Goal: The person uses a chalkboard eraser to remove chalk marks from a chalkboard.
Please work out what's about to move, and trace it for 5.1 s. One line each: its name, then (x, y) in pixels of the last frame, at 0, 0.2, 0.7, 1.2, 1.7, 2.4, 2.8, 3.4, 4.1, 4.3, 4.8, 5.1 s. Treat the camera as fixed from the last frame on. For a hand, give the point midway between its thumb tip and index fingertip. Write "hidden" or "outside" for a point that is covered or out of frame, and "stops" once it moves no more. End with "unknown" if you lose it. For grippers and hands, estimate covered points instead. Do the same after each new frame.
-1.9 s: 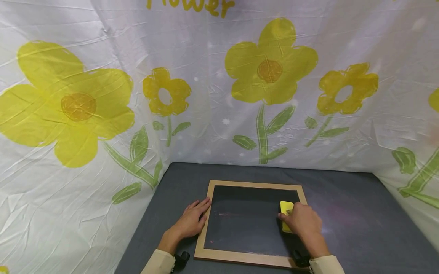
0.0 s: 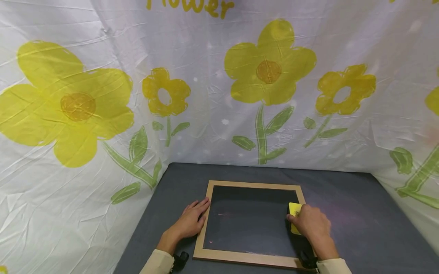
yellow chalkboard eraser: (296, 216) (295, 216) (289, 215) (281, 215) (275, 214) (265, 214) (263, 214) (259, 214) (254, 214) (254, 215) (251, 214) (250, 214)
right hand: (289, 218) (288, 218) (282, 217) (275, 216) (269, 216) (260, 215) (257, 215) (253, 215) (249, 215) (248, 214) (245, 214) (244, 213)

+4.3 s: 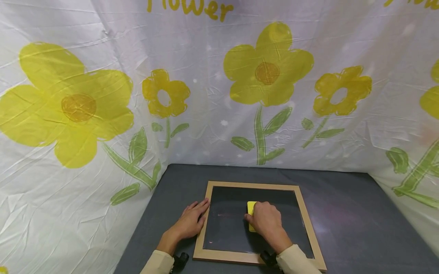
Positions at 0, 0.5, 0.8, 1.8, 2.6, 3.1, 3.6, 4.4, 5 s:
yellow chalkboard eraser: (253, 215) (251, 215) (249, 214) (243, 214) (236, 215) (233, 215) (231, 215) (225, 216) (221, 216)
right hand: (247, 214) (245, 214) (243, 214) (236, 213) (230, 214) (227, 215) (224, 214) (218, 215) (215, 216)

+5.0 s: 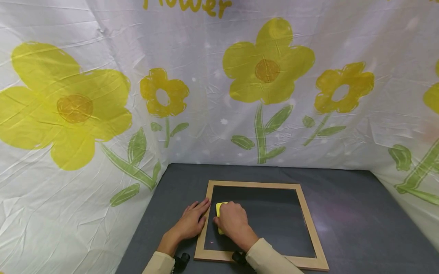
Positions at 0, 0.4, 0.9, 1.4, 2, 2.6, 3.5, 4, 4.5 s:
yellow chalkboard eraser: (222, 216) (220, 216) (220, 217) (221, 217) (224, 215) (230, 214) (239, 212) (244, 211) (249, 212)
right hand: (215, 216) (213, 216) (214, 215) (215, 215) (218, 214) (224, 213) (233, 212) (239, 211) (244, 211)

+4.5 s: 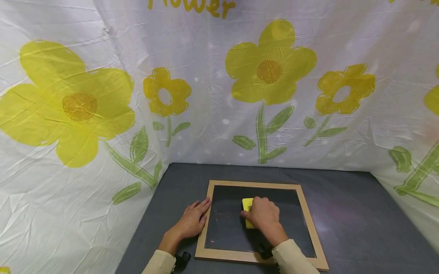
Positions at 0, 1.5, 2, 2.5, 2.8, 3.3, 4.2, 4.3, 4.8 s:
yellow chalkboard eraser: (250, 212) (265, 211) (272, 212) (279, 212) (282, 213) (287, 213) (293, 214) (295, 214) (297, 215)
right hand: (245, 210) (261, 211) (268, 211) (274, 211) (277, 212) (282, 212) (288, 212) (289, 213) (291, 214)

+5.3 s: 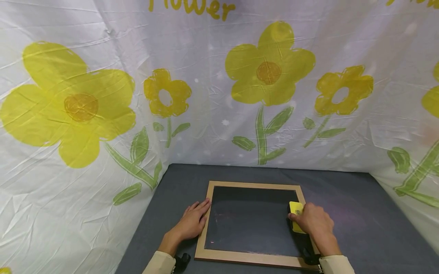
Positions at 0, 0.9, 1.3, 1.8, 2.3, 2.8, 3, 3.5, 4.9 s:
yellow chalkboard eraser: (298, 215) (297, 215) (296, 215) (296, 215) (293, 214) (291, 213) (289, 212) (284, 211) (268, 210)
right hand: (292, 215) (292, 214) (290, 216) (289, 215) (287, 213) (284, 213) (283, 213) (278, 212) (262, 211)

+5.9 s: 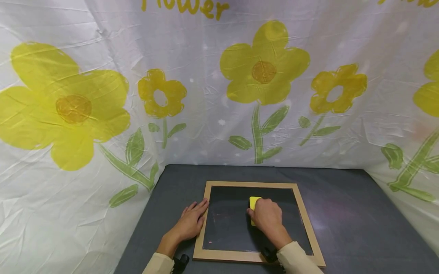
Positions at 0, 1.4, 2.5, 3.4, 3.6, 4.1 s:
yellow chalkboard eraser: (255, 209) (237, 206) (219, 215) (221, 230) (227, 218) (284, 177)
right hand: (249, 209) (232, 208) (215, 214) (215, 231) (222, 218) (279, 178)

